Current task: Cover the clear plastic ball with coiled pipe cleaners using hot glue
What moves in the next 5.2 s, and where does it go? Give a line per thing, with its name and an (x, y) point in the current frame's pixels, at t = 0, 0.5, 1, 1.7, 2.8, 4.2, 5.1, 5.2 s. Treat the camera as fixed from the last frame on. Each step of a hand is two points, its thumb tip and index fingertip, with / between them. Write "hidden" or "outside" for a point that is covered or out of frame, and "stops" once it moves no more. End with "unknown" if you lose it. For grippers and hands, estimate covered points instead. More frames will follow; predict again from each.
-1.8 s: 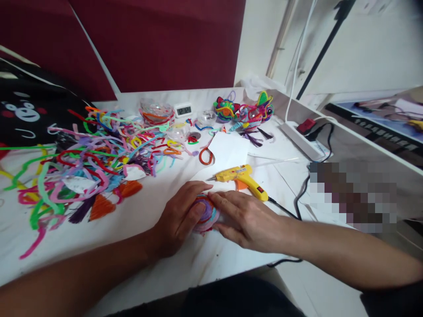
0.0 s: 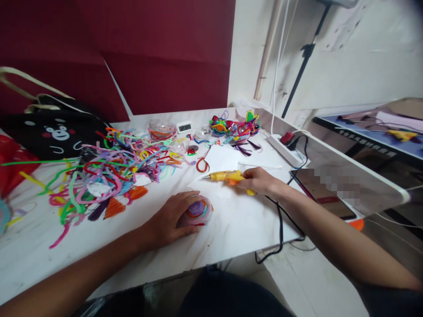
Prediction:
clear plastic ball with coiled pipe cleaners: (198, 211) (195, 197) (188, 173) (182, 176) (182, 178) stops
yellow hot glue gun: (232, 178) (235, 133) (235, 157) (225, 173) (225, 185) (224, 185) (228, 182) (228, 183)
left hand: (197, 231)/(202, 199) (197, 213)/(199, 185) (194, 184)/(193, 165) (190, 184)/(189, 167) (190, 184)/(189, 170) (190, 186)/(188, 171) stops
right hand: (236, 186)/(242, 187) (235, 153)/(243, 154) (226, 174)/(231, 171) (223, 192)/(220, 186) (226, 202)/(221, 193) (226, 202)/(216, 190) (227, 201)/(224, 194) (227, 200)/(224, 194)

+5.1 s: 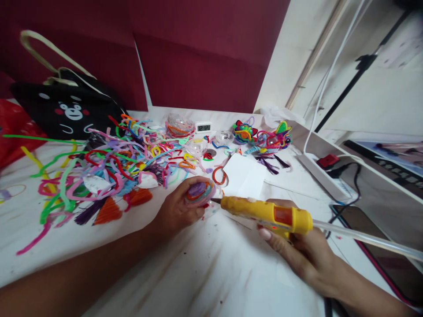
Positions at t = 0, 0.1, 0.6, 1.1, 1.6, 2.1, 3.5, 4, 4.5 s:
clear plastic ball with coiled pipe cleaners: (199, 194) (199, 194) (199, 194) (200, 194) (200, 194) (200, 194) (202, 203) stops
yellow hot glue gun: (270, 215) (270, 216) (267, 217) (267, 220) (265, 222) (270, 212) (237, 198) (258, 204) (258, 204)
left hand: (210, 209)/(208, 183) (210, 209)/(207, 184) (209, 210)/(209, 184) (210, 212)/(208, 184) (207, 211)/(207, 185) (204, 210)/(206, 186) (204, 216)/(209, 192) (206, 215)/(205, 188) (205, 213)/(205, 188)
right hand: (260, 239)/(257, 229) (260, 238)/(258, 229) (260, 242)/(257, 233) (260, 246)/(252, 225) (259, 244)/(251, 225) (258, 233)/(251, 224) (236, 223)/(242, 211) (200, 230)/(223, 188) (203, 224)/(225, 190)

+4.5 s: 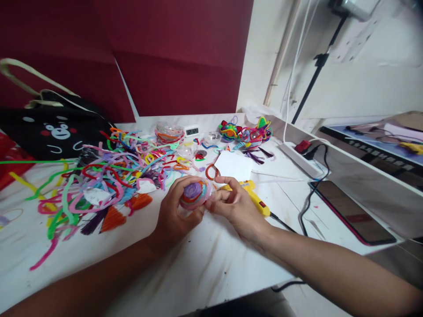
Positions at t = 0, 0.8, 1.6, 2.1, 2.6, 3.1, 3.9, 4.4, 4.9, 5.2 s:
clear plastic ball with coiled pipe cleaners: (196, 195) (199, 194) (200, 194) (200, 194) (197, 194) (201, 205) (200, 205) (196, 197) (189, 192) (185, 188)
pale pink pipe cleaner: hidden hidden hidden hidden hidden (190, 159) (231, 156) (219, 187) (223, 185) (227, 180)
left hand: (202, 205)/(199, 183) (206, 203)/(202, 183) (203, 205)/(202, 184) (204, 206)/(202, 184) (200, 200)/(198, 184) (201, 215)/(205, 192) (194, 206)/(209, 186) (183, 197)/(202, 178) (174, 188)/(197, 174) (163, 179)/(194, 170)
right hand: (200, 209)/(216, 182) (203, 203)/(221, 184) (205, 207)/(222, 185) (202, 209)/(221, 186) (217, 198)/(215, 186) (182, 156)/(186, 152) (214, 162)/(228, 164) (214, 190)/(225, 190) (223, 186)/(222, 190) (233, 176)/(228, 185)

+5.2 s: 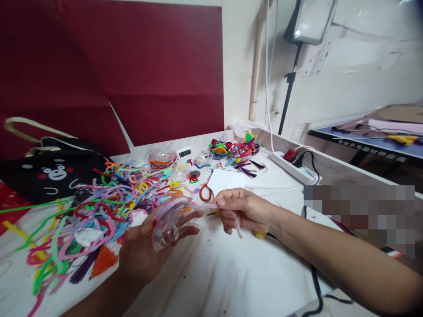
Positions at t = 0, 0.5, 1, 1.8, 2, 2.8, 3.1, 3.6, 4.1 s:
clear plastic ball with coiled pipe cleaners: (171, 222) (170, 222) (173, 218) (175, 217) (174, 218) (180, 227) (181, 230) (183, 234) (184, 234)
pale pink pipe cleaner: (213, 207) (209, 211) (212, 205) (209, 201) (207, 205) (208, 218) (208, 218) (207, 215) (215, 220)
left hand: (147, 217)/(180, 200) (151, 215)/(178, 199) (160, 215)/(180, 198) (161, 213)/(181, 200) (160, 212)/(181, 201) (164, 218)/(189, 207) (166, 222)/(193, 209) (164, 226)/(194, 209) (168, 231)/(196, 211)
right hand: (216, 203)/(216, 210) (215, 218)/(218, 220) (223, 220)/(223, 217) (216, 211)/(219, 215) (216, 214)/(216, 222) (214, 221)/(215, 228) (217, 219)/(215, 224) (216, 220)/(215, 225) (215, 219)/(211, 221)

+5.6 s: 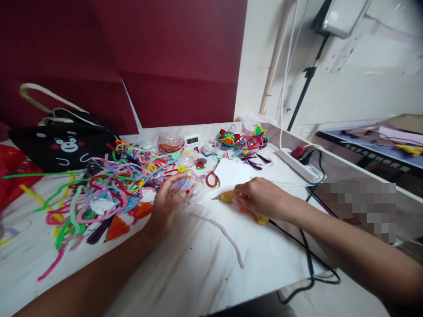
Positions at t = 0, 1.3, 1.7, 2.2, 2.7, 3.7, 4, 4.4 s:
yellow hot glue gun: (242, 200) (243, 164) (240, 184) (237, 193) (236, 196) (235, 195) (236, 197) (235, 201)
left hand: (187, 191)/(185, 177) (190, 192)/(183, 176) (195, 197)/(184, 178) (196, 199)/(185, 178) stops
right hand: (236, 198)/(238, 204) (242, 183)/(252, 178) (238, 202)/(240, 187) (238, 213)/(237, 205) (238, 215)/(238, 209) (237, 214)/(238, 207) (239, 214)/(241, 211) (242, 219)/(237, 212)

